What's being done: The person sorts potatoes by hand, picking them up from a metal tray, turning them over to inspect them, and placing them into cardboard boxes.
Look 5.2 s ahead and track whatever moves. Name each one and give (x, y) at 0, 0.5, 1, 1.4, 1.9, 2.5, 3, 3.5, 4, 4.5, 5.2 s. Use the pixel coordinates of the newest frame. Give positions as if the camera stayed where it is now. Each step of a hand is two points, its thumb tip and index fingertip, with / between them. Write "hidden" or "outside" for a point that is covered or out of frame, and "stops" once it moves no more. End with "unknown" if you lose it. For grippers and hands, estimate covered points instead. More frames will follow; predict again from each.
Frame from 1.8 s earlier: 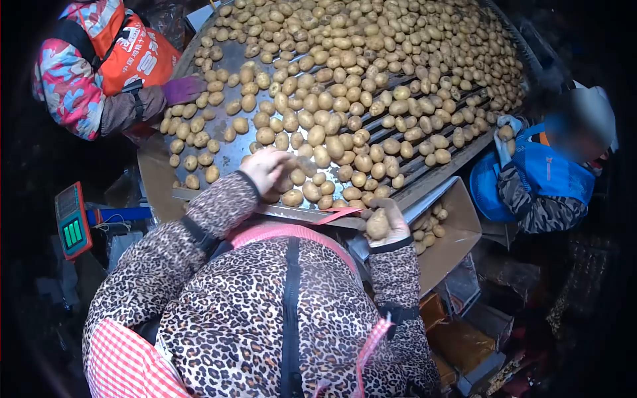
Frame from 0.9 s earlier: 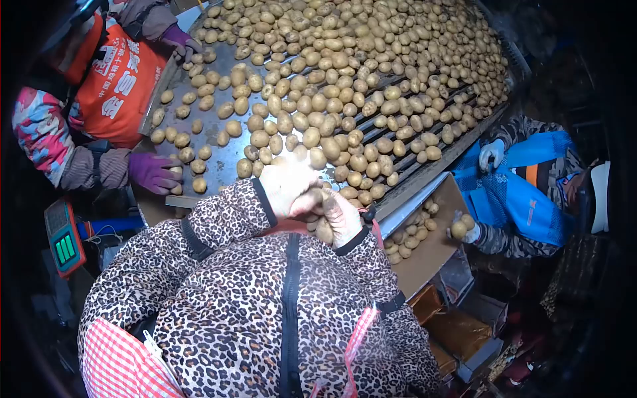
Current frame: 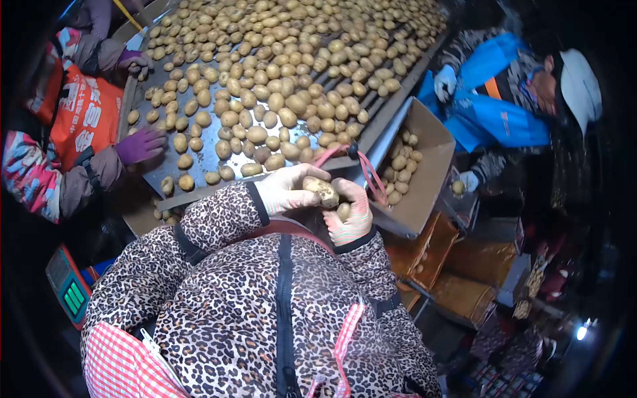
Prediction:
round potato: (343, 212) (346, 262) hidden hidden hidden hidden hidden hidden hidden hidden hidden
oblong blemished potato: (320, 192) (341, 247) hidden hidden hidden hidden hidden hidden hidden hidden hidden
left hand: (317, 201)/(325, 176) (339, 254)/(342, 230) (298, 224)/(312, 209) (307, 226)/(321, 201) (213, 162)/(217, 135) (219, 178)/(221, 160) (308, 145)/(317, 120) (246, 158)/(244, 132) (210, 167)/(203, 141) (219, 161)/(220, 139) (247, 147)/(256, 130)
right hand: (322, 209)/(338, 183) (358, 245)/(357, 229) (395, 288)/(413, 283) (355, 238)/(360, 222) (340, 179)/(345, 159) (230, 147)/(217, 129) (343, 132)/(342, 94) (286, 171)/(272, 152) (333, 112)/(343, 88) (261, 121)/(257, 105) (357, 110)/(350, 91)

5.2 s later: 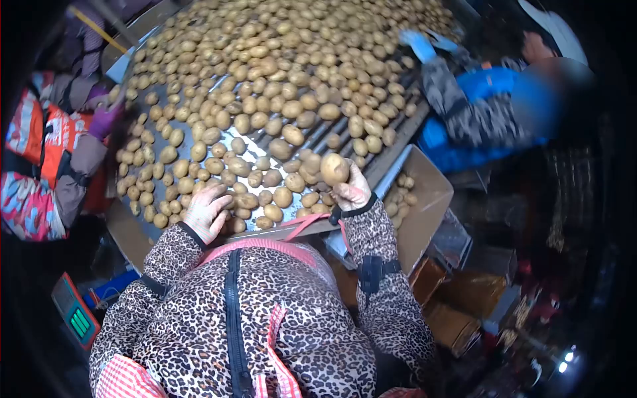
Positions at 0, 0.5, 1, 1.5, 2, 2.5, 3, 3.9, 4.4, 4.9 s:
handful of small potatoes: hidden hidden hidden hidden hidden (303, 167) (334, 195) (459, 249) hidden hidden
left hand: (223, 215)/(230, 198) (304, 198)/(320, 187) (250, 196)/(263, 168) (214, 212)/(218, 189) (265, 167)/(268, 140) (226, 103)/(227, 85) (256, 178)/(268, 149) (241, 208)/(250, 183) (209, 216)/(210, 191) (225, 210)/(230, 188)
right hand: (339, 186)/(335, 154) (391, 319)/(389, 313) (375, 255)/(387, 240) (340, 158)/(345, 156) (313, 144)/(318, 130) (296, 151)/(285, 144) (351, 173)/(333, 171) (466, 241)/(462, 240) (343, 105)/(351, 99) (374, 115)/(376, 111)

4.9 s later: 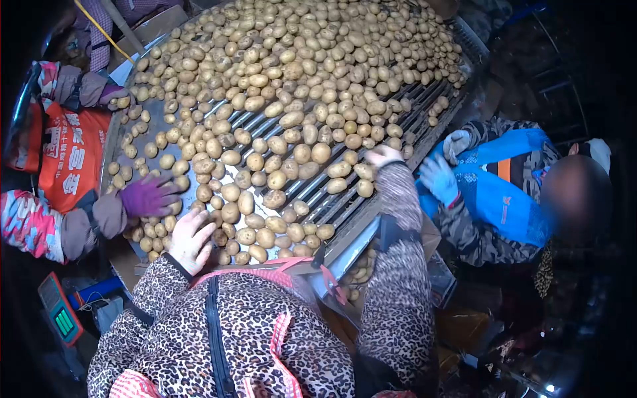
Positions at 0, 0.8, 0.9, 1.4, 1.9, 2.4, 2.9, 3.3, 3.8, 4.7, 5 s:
pair of potatoes: hidden (406, 263) (396, 295) hidden hidden hidden hidden hidden hidden hidden hidden
large round blemished potato: hidden hidden hidden hidden hidden (349, 142) (307, 172) (289, 244) (267, 247) (228, 236) (222, 238)
left hand: (208, 245)/(213, 226) (266, 263)/(283, 251) (278, 269)/(297, 258) (264, 262)/(277, 247) (205, 261)/(212, 245) (198, 253)/(204, 239) (236, 223)/(238, 190) (292, 222)/(289, 222) (259, 242)/(258, 235) (218, 250)/(209, 241) (208, 245)/(214, 221)
right hand: (367, 158)/(370, 153) (426, 255)/(412, 248) (418, 286)/(410, 283) (436, 241)/(433, 234) (273, 157)/(289, 131) (339, 153)/(350, 141) (303, 187)/(312, 155) (272, 261)/(303, 228) (253, 261)/(270, 228) (223, 253)/(233, 214) (220, 257)/(225, 216)

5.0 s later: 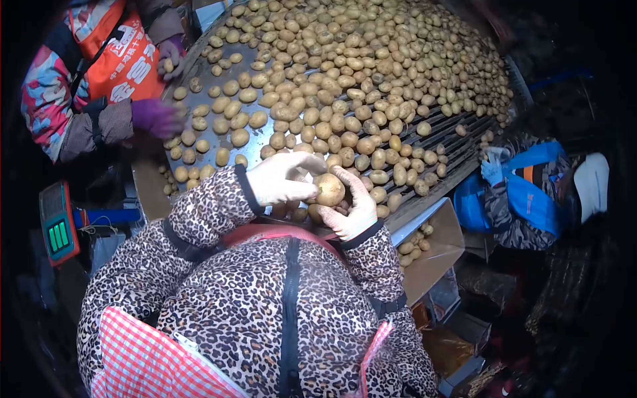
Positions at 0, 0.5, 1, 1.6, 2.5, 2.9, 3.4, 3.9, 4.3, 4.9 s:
large round blemished potato: (328, 189) (311, 200) (307, 179) hidden hidden hidden hidden hidden hidden hidden
small yellow potato: hidden hidden hidden hidden (291, 197) (265, 230) hidden hidden hidden hidden
left hand: (313, 192)/(319, 171) (302, 190)/(310, 181) (287, 170)/(292, 167) (274, 181)/(291, 158) (308, 178)/(316, 177) (285, 216)/(291, 214) (289, 210)/(307, 204) (240, 183)/(247, 159) (233, 226)/(234, 209) (233, 228)/(235, 214)
right hand: (320, 208)/(334, 168) (304, 220)/(317, 178) (302, 189)/(318, 164) (310, 163)/(325, 142) (352, 110)/(367, 97) (262, 191)/(255, 167) (346, 212)/(356, 163) (305, 179)/(309, 138) (401, 162)/(421, 161) (401, 204)/(409, 176)

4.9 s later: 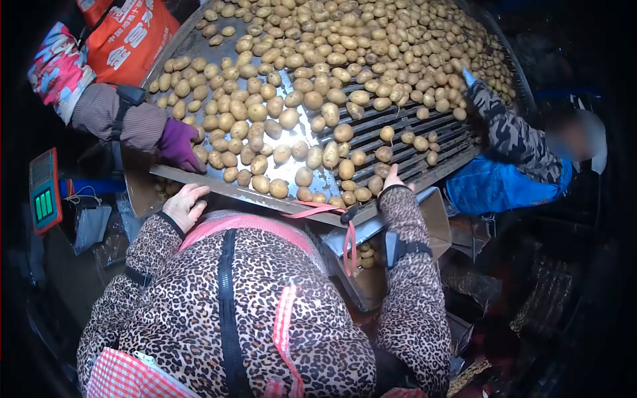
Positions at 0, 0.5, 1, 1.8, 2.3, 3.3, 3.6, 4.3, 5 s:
brown potato: hidden hidden (291, 191) (282, 195) (262, 190) (261, 194) (271, 186) hidden hidden
left hand: (203, 206)/(206, 191) (213, 201)/(219, 187) (251, 200)/(261, 177) (273, 216)/(290, 171) (255, 192)/(270, 169) (260, 208)/(261, 177) (258, 181)/(262, 169) (244, 176)/(248, 155) (256, 165)/(262, 155)
right hand: (385, 193)/(396, 165) (349, 174)/(354, 151) (300, 195)/(303, 161) (276, 182)/(297, 168) (269, 170)/(273, 167) (259, 204)/(262, 181) (263, 189)/(284, 171) (381, 165)/(385, 150) (379, 166)/(383, 133)

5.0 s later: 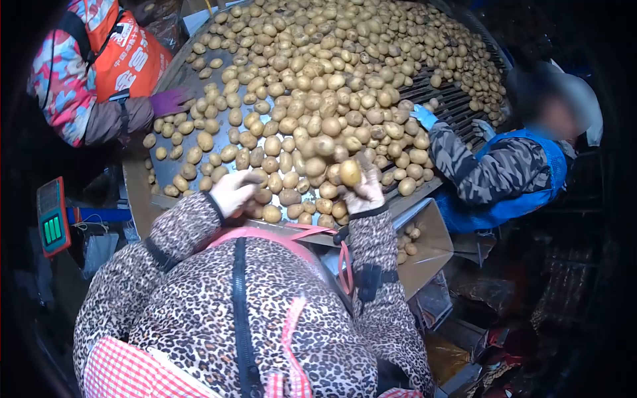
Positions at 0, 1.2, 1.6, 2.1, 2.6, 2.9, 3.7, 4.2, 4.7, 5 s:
round golden potato: (350, 173) (347, 229) (353, 208) (348, 245) (318, 377) hidden hidden hidden hidden hidden
oval yellow potato: hidden hidden hidden (317, 217) (338, 288) (313, 348) hidden hidden hidden hidden
left hand: (256, 188)/(261, 179) (334, 111)/(331, 90) (302, 142)/(316, 125) (306, 202)/(332, 200) (353, 272)/(340, 290) (348, 343)/(354, 336) (282, 218)/(287, 208) (229, 196)/(232, 185) (223, 178)/(228, 158) (229, 186)/(233, 168)
right hand: (356, 183)/(361, 154) (372, 210)/(353, 201) (351, 214)/(380, 182) (354, 254)/(369, 217) (338, 371)/(330, 366) (330, 349)/(337, 333) (337, 213)/(358, 186) (256, 184)/(255, 157) (273, 174)/(274, 159) (268, 153)/(267, 147)

